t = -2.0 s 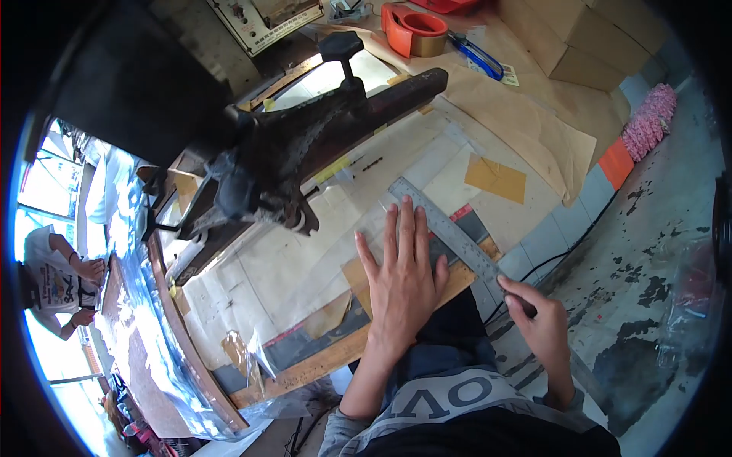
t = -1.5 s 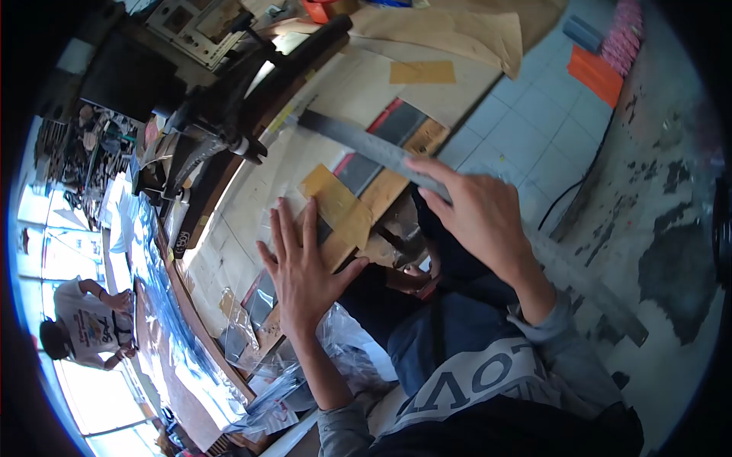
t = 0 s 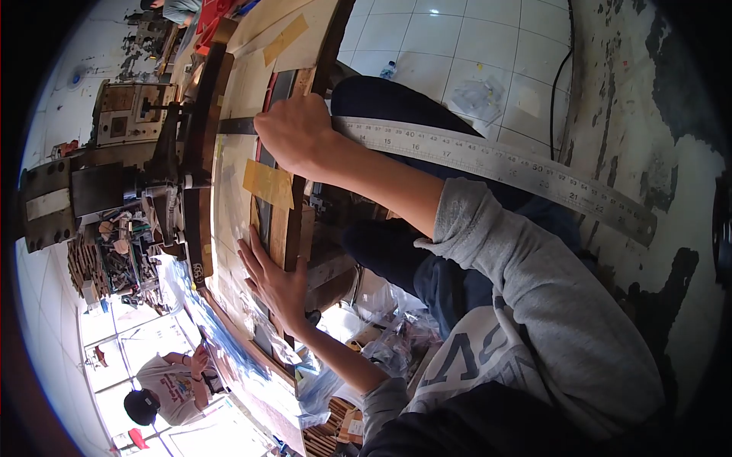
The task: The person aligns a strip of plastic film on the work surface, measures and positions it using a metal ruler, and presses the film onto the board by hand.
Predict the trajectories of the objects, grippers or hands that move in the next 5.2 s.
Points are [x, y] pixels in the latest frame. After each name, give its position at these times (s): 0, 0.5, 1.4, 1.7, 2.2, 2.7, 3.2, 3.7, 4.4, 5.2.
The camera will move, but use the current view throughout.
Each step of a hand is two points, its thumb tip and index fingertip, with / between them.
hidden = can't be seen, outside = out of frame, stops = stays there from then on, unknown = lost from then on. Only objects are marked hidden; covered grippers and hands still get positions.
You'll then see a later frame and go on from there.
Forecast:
long metal ruler: [400, 141] [384, 145] [245, 129] stops
right hand: [286, 143]/[284, 141] [279, 141]/[278, 138] [272, 141]/[260, 122] stops

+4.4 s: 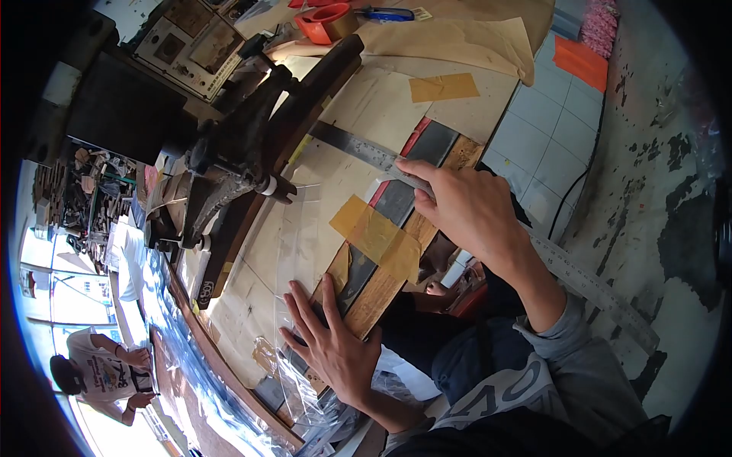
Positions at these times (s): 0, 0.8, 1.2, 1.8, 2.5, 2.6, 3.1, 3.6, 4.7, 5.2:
long metal ruler: [387, 161] [387, 162] [387, 161] [387, 160] [388, 160] [387, 160] [386, 161] [378, 163] [423, 166] hidden

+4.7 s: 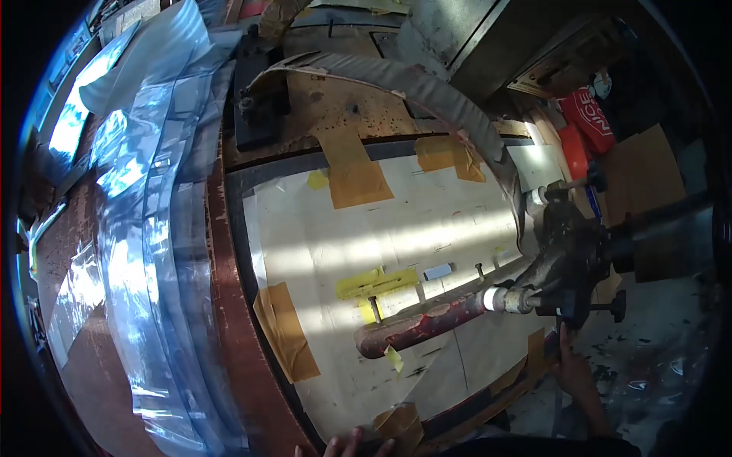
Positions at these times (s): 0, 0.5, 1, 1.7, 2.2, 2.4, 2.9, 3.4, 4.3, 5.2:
right hand: [554, 368]/[564, 328] [574, 384]/[573, 374] [566, 379]/[563, 372] [564, 380]/[567, 377] [566, 376]/[569, 373] [559, 372]/[564, 363] [561, 360]/[565, 323] [556, 365]/[566, 323] [592, 320]/[585, 308] [549, 212]/[546, 209]

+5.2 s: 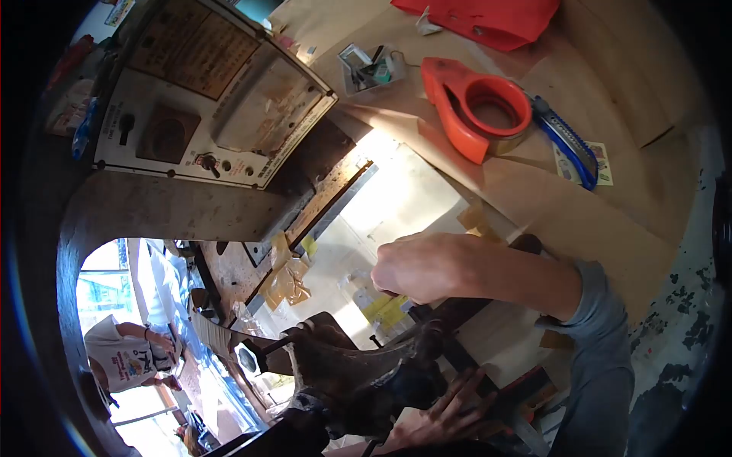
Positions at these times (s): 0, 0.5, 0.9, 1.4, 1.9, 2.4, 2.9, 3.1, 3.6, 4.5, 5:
left hand: [469, 419]/[492, 396] [488, 401]/[483, 377] [488, 398]/[483, 375] [485, 402]/[481, 377] [482, 405]/[477, 380] [488, 399]/[484, 373] [488, 398]/[486, 372] [488, 398]/[486, 371] [487, 397]/[486, 370] [487, 401]/[486, 373] [489, 396]/[490, 368]
right hand: [400, 286]/[392, 285] [412, 293]/[400, 286] [406, 295]/[384, 283] [413, 288]/[387, 275] [403, 284]/[399, 275] [399, 296]/[397, 289] [409, 304]/[385, 287] [425, 305]/[400, 289] [415, 308]/[401, 297] [402, 297]/[394, 285] [397, 294]/[389, 283]

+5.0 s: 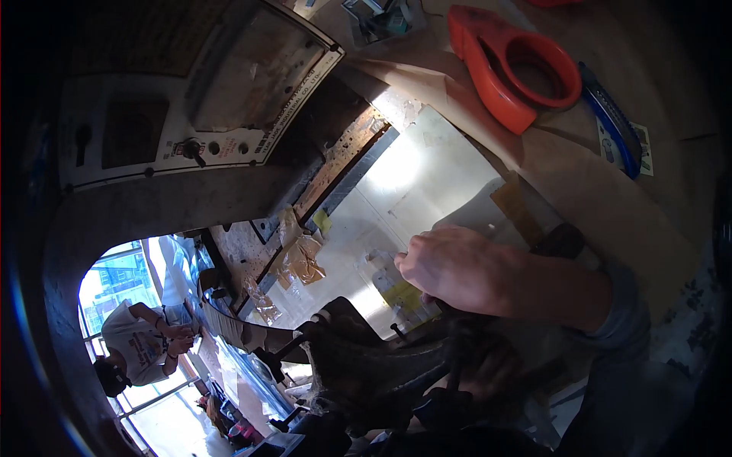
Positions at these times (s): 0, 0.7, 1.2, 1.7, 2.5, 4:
long metal ruler: hidden [521, 396] [520, 408] [517, 395] [518, 394] [503, 412]
left hand: [508, 383]/[512, 356] [518, 362]/[513, 354] [519, 366]/[511, 362] [519, 364]/[508, 362] [517, 363]/[508, 360] [375, 442]/[375, 437]
right hand: [420, 279]/[411, 266] [428, 252]/[425, 241] [519, 430]/[534, 419] [523, 421]/[525, 413] [527, 421]/[527, 409] [509, 434]/[516, 424]

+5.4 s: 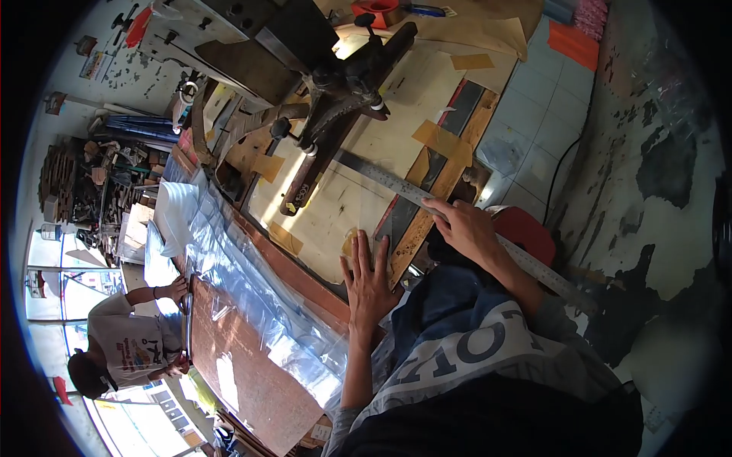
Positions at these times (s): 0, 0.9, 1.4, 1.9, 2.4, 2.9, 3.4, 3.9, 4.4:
long metal ruler: [414, 194] [393, 175] [401, 180] [395, 198] [401, 201] [403, 211] stops
clear plastic film strip: [368, 228] [369, 227] [379, 231] [379, 241] [379, 243] [367, 228] [367, 236] stops
left hand: [401, 285]/[385, 239] [405, 210]/[396, 194] [411, 215]/[408, 206] [407, 236]/[406, 224] [407, 236]/[409, 223] [378, 229]/[372, 199] [375, 230]/[372, 197] unknown
right hand: [437, 218]/[429, 199] [437, 214]/[432, 201] [443, 221]/[438, 208] [436, 242]/[434, 231] [435, 236]/[431, 224] [425, 236]/[421, 222] stops

